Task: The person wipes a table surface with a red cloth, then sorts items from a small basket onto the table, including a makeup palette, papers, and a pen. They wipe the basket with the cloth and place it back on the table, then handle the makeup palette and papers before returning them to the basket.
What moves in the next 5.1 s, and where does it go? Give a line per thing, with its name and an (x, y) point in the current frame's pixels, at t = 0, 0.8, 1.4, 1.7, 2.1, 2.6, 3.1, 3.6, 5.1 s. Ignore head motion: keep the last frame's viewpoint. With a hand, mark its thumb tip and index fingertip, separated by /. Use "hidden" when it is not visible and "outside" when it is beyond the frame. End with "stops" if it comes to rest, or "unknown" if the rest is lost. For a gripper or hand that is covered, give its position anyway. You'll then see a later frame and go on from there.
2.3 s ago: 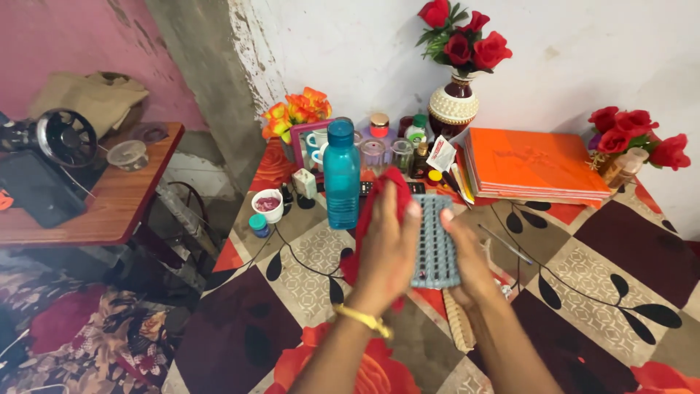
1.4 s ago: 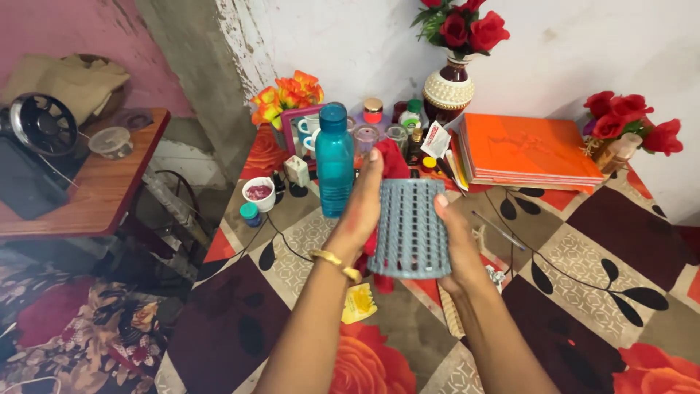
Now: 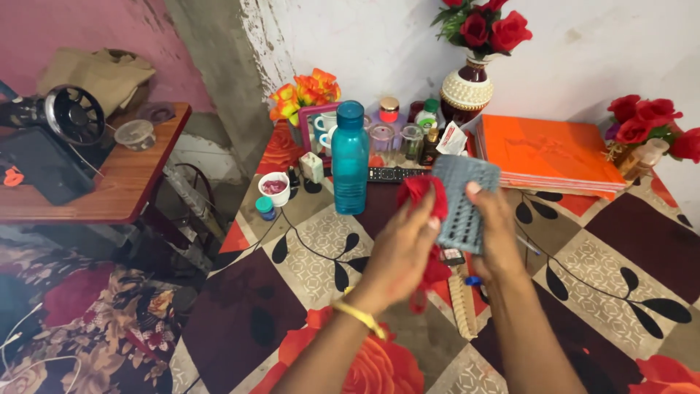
gray plastic basket: (464, 202) (438, 221) (449, 211) (439, 223) (458, 196) (451, 188) (455, 197) (426, 182) (433, 128)
red cloth: (424, 213) (404, 188) (413, 217) (403, 185) (409, 196) (418, 255) (411, 221) (418, 283) (464, 221)
left hand: (436, 226)/(430, 190) (404, 195)/(415, 176) (420, 239)/(416, 208) (418, 188)/(400, 151) (425, 212)/(413, 185) (393, 245)/(415, 233) (351, 221)/(355, 161) (508, 235)/(461, 197) (512, 145)/(499, 110)
right hand: (473, 189)/(462, 173) (468, 206)/(439, 199) (458, 198)/(474, 175) (441, 213)/(431, 198) (486, 185)/(457, 176) (495, 170)/(451, 165) (472, 182)/(444, 178) (463, 182)/(452, 170) (483, 95)/(461, 99)

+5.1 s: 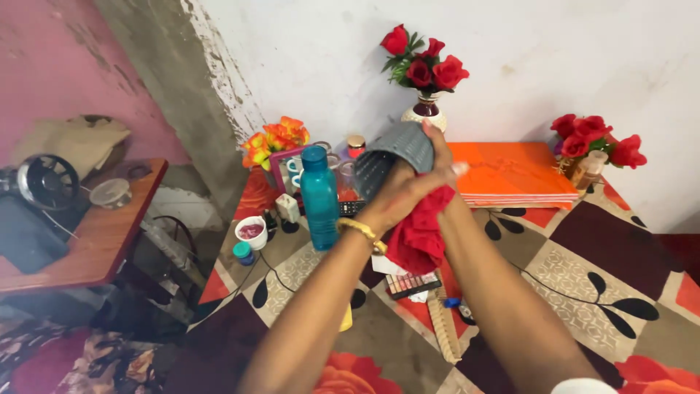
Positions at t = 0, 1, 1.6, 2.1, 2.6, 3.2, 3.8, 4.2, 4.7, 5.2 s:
gray plastic basket: (392, 156) (381, 174) (390, 201) (378, 193) (465, 182) (381, 200) (261, 270) (277, 282) stops
red cloth: (421, 235) (383, 250) (399, 264) (414, 253) (399, 223) (347, 312) (338, 311) (344, 310) (405, 375) (405, 375)
yellow sachet: (346, 318) (346, 318) (346, 318) (346, 318) (346, 318) (346, 318) (346, 318) (346, 318) (360, 308) (371, 303)
left hand: (447, 162)/(440, 135) (427, 246)/(422, 206) (433, 248)/(427, 227) (425, 225)/(428, 213) (388, 231)/(399, 212) (366, 306)/(354, 258) (292, 289)/(227, 261) (295, 328)/(273, 328) (348, 318)/(343, 315) (363, 305)/(366, 300)
right hand: (430, 124)/(412, 128) (400, 129)/(382, 151) (391, 163)/(385, 177) (403, 163)/(394, 162) (459, 151)/(425, 155) (416, 183)/(388, 196) (339, 278)/(340, 261) (367, 301)/(363, 293) (361, 314)/(367, 270) (373, 291)/(373, 276)

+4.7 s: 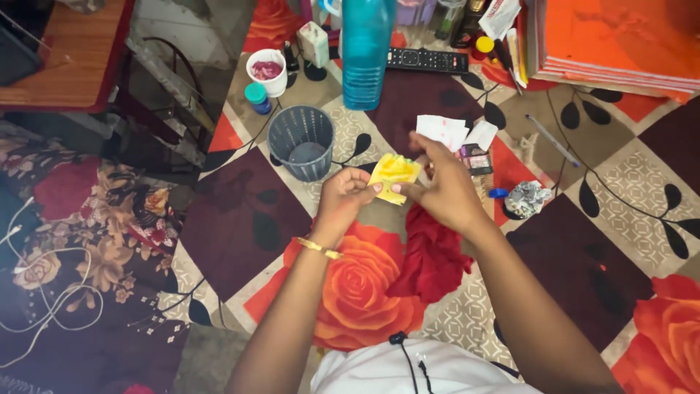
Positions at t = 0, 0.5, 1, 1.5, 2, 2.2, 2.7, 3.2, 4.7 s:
yellow sachet: (394, 177) (411, 176) (406, 166) (408, 170) (427, 187) (432, 187) (433, 188) (434, 184) (431, 157)
left hand: (380, 187)/(373, 182) (403, 178)/(406, 172) (392, 159)/(397, 163) (393, 155)/(400, 154) (416, 161)/(422, 157) (421, 161)/(428, 158) (421, 162)/(428, 157) (418, 158)/(425, 155) (437, 167)/(434, 156)
right hand: (396, 186)/(412, 137) (419, 164)/(420, 146) (496, 148)/(546, 108) (430, 157)/(428, 143) (475, 179)/(477, 148) (487, 173)/(493, 150) (492, 175)/(501, 151) (476, 175)/(502, 149) (448, 164)/(446, 150)

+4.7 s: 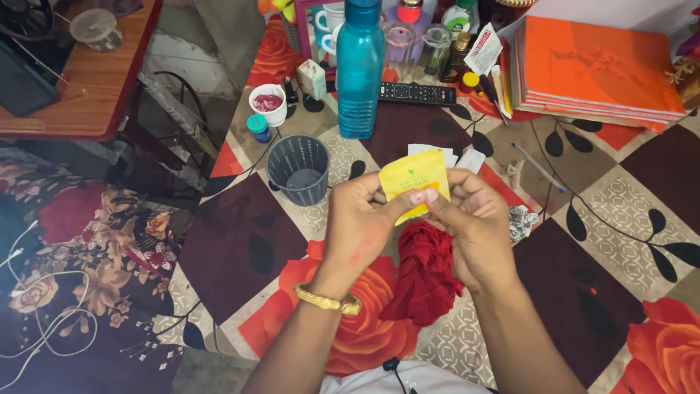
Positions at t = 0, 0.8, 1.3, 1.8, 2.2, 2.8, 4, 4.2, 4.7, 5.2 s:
yellow sachet: (415, 184) (357, 175) (338, 176) (320, 176) (307, 177) stops
folded white paper with handwriting: (431, 152) (431, 152) (431, 152) (429, 159) (409, 164) (406, 188) (420, 195) (421, 202) (393, 190) (423, 195)
left hand: (421, 194)/(418, 184) (355, 168)/(356, 159) (321, 174)/(315, 176) (372, 164)/(366, 144) (391, 160)/(383, 139) (398, 169)/(404, 169) (411, 182)/(408, 164) (418, 185)/(411, 168) (385, 170)/(385, 171) (411, 189)/(413, 182)
right hand: (431, 191)/(429, 178) (383, 186)/(383, 166) (396, 183)/(395, 166) (439, 170)/(448, 160) (437, 171)/(431, 165) (430, 168)/(428, 160) (434, 176)/(428, 157) (428, 185)/(424, 178) (479, 170)/(474, 172) (431, 182)/(428, 177)

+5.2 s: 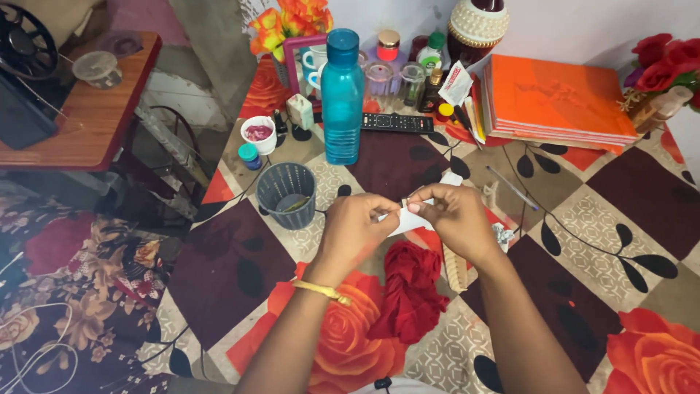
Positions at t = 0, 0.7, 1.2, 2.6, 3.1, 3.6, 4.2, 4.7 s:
folded white paper with handwriting: (407, 221) (397, 227) (392, 192) (391, 228) (388, 217) (315, 184) (291, 197) (291, 197)
eyeshadow makeup palette: (423, 201) (423, 201) (423, 201) (423, 201) (423, 201) (423, 201) (417, 199) (390, 185)
left hand: (395, 216)/(397, 209) (398, 217)/(394, 212) (373, 197)/(368, 190) (388, 214)/(382, 213) (382, 208)/(375, 205) (305, 190)/(306, 182) (388, 216)/(380, 179) (407, 218)/(376, 155)
right hand: (413, 208)/(411, 204) (415, 217)/(413, 215) (399, 208)/(402, 204) (400, 219)/(397, 220) (395, 211)/(391, 210) (421, 184)/(420, 165) (435, 205)/(439, 188) (427, 185)/(436, 160)

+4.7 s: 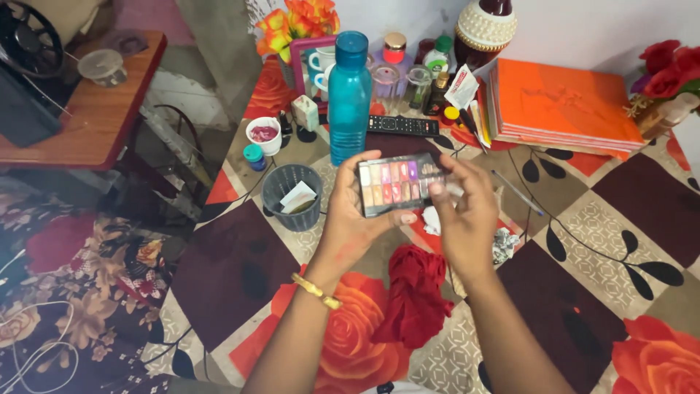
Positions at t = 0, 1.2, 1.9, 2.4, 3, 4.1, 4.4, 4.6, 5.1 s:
eyeshadow makeup palette: (400, 183) (392, 194) (401, 187) (389, 183) (389, 186) (384, 183) (391, 176) (390, 168) (390, 164)
left hand: (414, 218)/(384, 154) (406, 227)/(377, 162) (413, 225)/(383, 156) (400, 219)/(368, 156) (408, 225)/(373, 157) (391, 205)/(363, 154) (403, 215)/(365, 150) (403, 207)/(363, 143) (404, 193)/(365, 142)
right hand: (434, 185)/(443, 159) (378, 229)/(383, 180) (380, 233)/(394, 170) (350, 312)/(342, 236) (416, 230)/(410, 178) (363, 267)/(363, 210) (426, 204)/(446, 160) (407, 205)/(441, 153) (392, 215)/(416, 153)

